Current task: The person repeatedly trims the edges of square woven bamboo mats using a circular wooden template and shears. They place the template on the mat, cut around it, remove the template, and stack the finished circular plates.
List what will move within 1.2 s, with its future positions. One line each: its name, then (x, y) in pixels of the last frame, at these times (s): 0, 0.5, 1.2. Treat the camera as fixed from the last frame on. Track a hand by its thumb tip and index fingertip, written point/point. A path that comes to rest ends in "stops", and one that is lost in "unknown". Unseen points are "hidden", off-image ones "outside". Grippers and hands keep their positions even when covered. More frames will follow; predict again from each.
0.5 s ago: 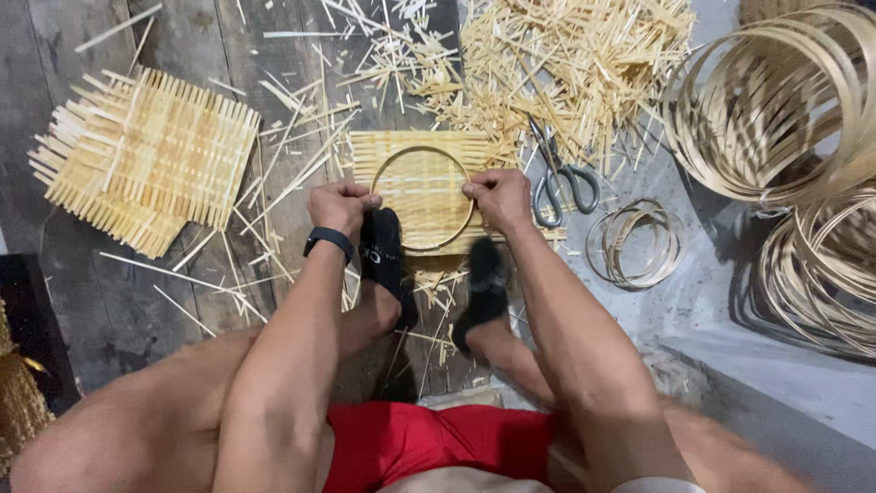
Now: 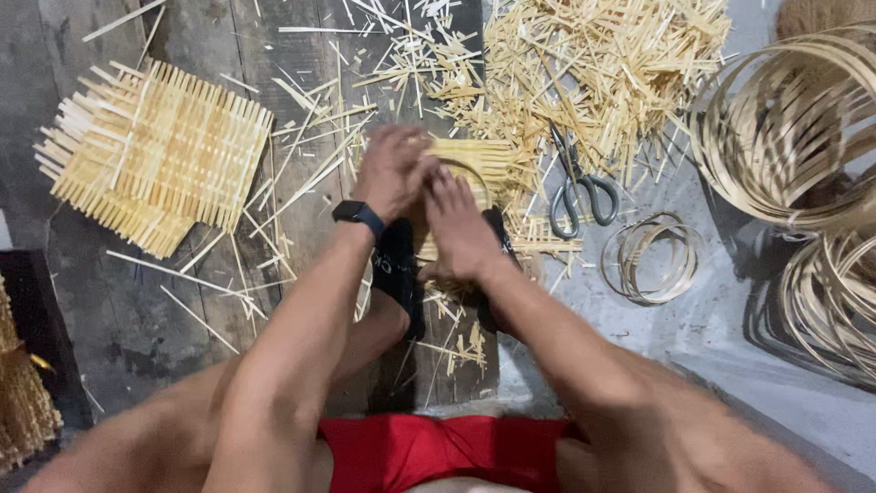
left hand: (424, 162)/(420, 146) (432, 166)/(437, 157) (436, 152)/(430, 157)
right hand: (427, 258)/(440, 188) (419, 264)/(423, 207) (454, 144)/(453, 158)

